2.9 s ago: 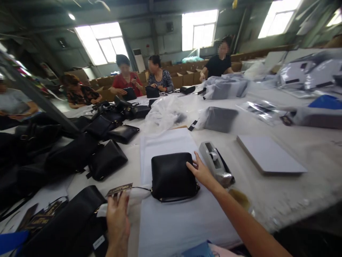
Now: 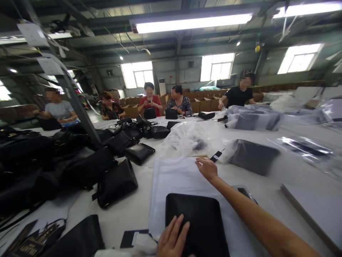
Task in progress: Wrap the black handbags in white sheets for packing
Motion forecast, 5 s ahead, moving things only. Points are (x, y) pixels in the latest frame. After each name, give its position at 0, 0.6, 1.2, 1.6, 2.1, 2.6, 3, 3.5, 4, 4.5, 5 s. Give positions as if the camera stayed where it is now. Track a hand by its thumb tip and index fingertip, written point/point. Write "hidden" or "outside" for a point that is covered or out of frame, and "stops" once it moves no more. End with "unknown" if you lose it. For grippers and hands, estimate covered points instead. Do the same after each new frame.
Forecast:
black handbag: (195, 226) (200, 250) (200, 250) (200, 250) (199, 228) (193, 216) stops
white wrapping sheet: (190, 200) (196, 247) (196, 229) (198, 219) (197, 209) (195, 211) (194, 222) (194, 225) (194, 222) (195, 220) (193, 212)
left hand: (185, 242)/(187, 220) (181, 200)/(188, 200) outside (197, 251)/(198, 249) (194, 242)/(195, 242) (200, 256)/(202, 241) (191, 256)/(199, 240) outside/(201, 240) outside/(200, 234) outside/(200, 254) (181, 249)/(191, 249)
right hand: (197, 161)/(196, 162) (225, 227)/(216, 212) outside/(224, 246) outside (220, 238)/(219, 238) outside/(237, 253) outside outside outside outside/(217, 254) (229, 243)/(213, 236)

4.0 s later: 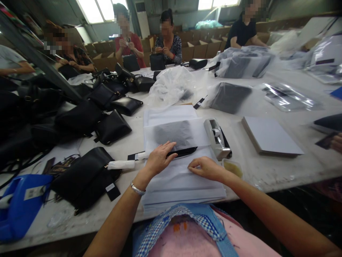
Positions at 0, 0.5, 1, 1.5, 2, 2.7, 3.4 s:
left hand: (177, 155)/(177, 144) (174, 160)/(176, 152) (165, 152)/(171, 152) (167, 140)/(167, 141) (176, 147)/(180, 142) (177, 149)/(177, 138) (176, 148)/(177, 138)
right hand: (190, 169)/(189, 173) (189, 150)/(186, 149) (196, 147)/(186, 146) (186, 137)/(189, 138) (190, 130)/(192, 131) (222, 142)/(220, 144) (228, 154)/(225, 158)

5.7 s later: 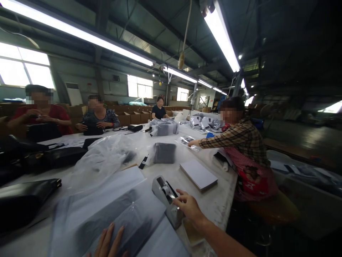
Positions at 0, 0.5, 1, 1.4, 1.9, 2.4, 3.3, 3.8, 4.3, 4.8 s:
white wrapping sheet: hidden hidden (113, 241) (124, 235) (130, 254) (123, 255) (136, 241) (120, 233) (115, 232) (107, 246)
piece of clear tape: hidden (180, 213) (187, 212) (152, 209) (102, 235) (101, 228) (99, 239) hidden hidden hidden
right hand: (172, 198)/(173, 203) (182, 208)/(181, 218) (191, 209)/(189, 215) (159, 209)/(158, 211) (104, 239)/(113, 229) (103, 237)/(114, 220) (106, 237)/(106, 234) (104, 228)/(118, 210) (139, 253)/(127, 231) (131, 231)/(118, 223)

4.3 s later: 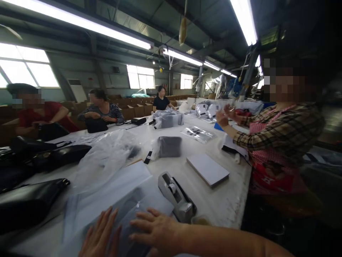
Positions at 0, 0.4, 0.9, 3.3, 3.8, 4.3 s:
black handbag: (126, 225) (119, 231) (107, 199) (167, 143) stops
white wrapping sheet: (127, 223) (120, 229) (107, 197) (167, 143) stops
left hand: (120, 231)/(121, 210) (103, 220)/(101, 205) (92, 210)/(74, 204) unknown
right hand: outside/(132, 237) (138, 234)/(123, 226) (128, 191)/(122, 175) (164, 157)/(165, 154) (180, 174)/(176, 171) outside

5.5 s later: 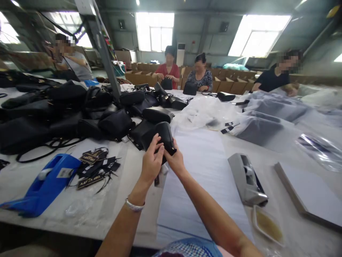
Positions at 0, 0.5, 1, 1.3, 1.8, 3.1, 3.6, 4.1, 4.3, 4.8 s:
black handbag: (159, 141) (180, 144) (202, 166) (202, 164) (206, 162) hidden hidden (201, 164) stops
white wrapping sheet: (199, 186) (199, 186) (199, 186) (199, 186) (199, 186) (199, 186) (199, 186) (198, 169) (197, 171) (199, 169)
left hand: (162, 148)/(156, 135) (155, 151)/(170, 157) (167, 175)/(175, 162) (166, 173)/(177, 159) (202, 178)/(205, 160) unknown
right hand: (163, 150)/(170, 138) (200, 148)/(197, 147) (223, 174)/(218, 171) (221, 170)/(216, 167) (221, 170)/(216, 167) (254, 218)/(252, 214) (240, 161)/(243, 161) (212, 134)/(212, 133) (208, 137)/(211, 134) (210, 132)/(209, 134)

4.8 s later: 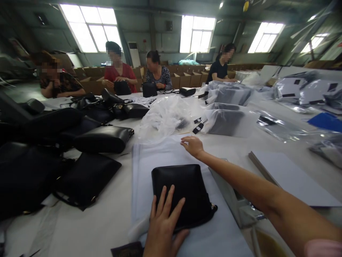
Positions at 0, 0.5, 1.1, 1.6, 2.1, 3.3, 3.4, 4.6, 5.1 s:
white wrapping sheet: (181, 194) (185, 230) (179, 200) (181, 184) (181, 183) (184, 188) (185, 188) (185, 201) (186, 203)
left hand: (176, 224)/(184, 199) (170, 171)/(175, 145) (172, 191)/(176, 182) (164, 219)/(169, 215) (167, 226)/(172, 218) outside/(181, 249) outside/(183, 251) (183, 252)/(188, 232) outside/(186, 233)
right hand: (182, 142)/(181, 143) (203, 189)/(192, 192) (196, 186)/(183, 179) (220, 204)/(209, 204) (215, 239)/(204, 226) (226, 226)/(223, 221) (248, 256)/(239, 249) outside outside

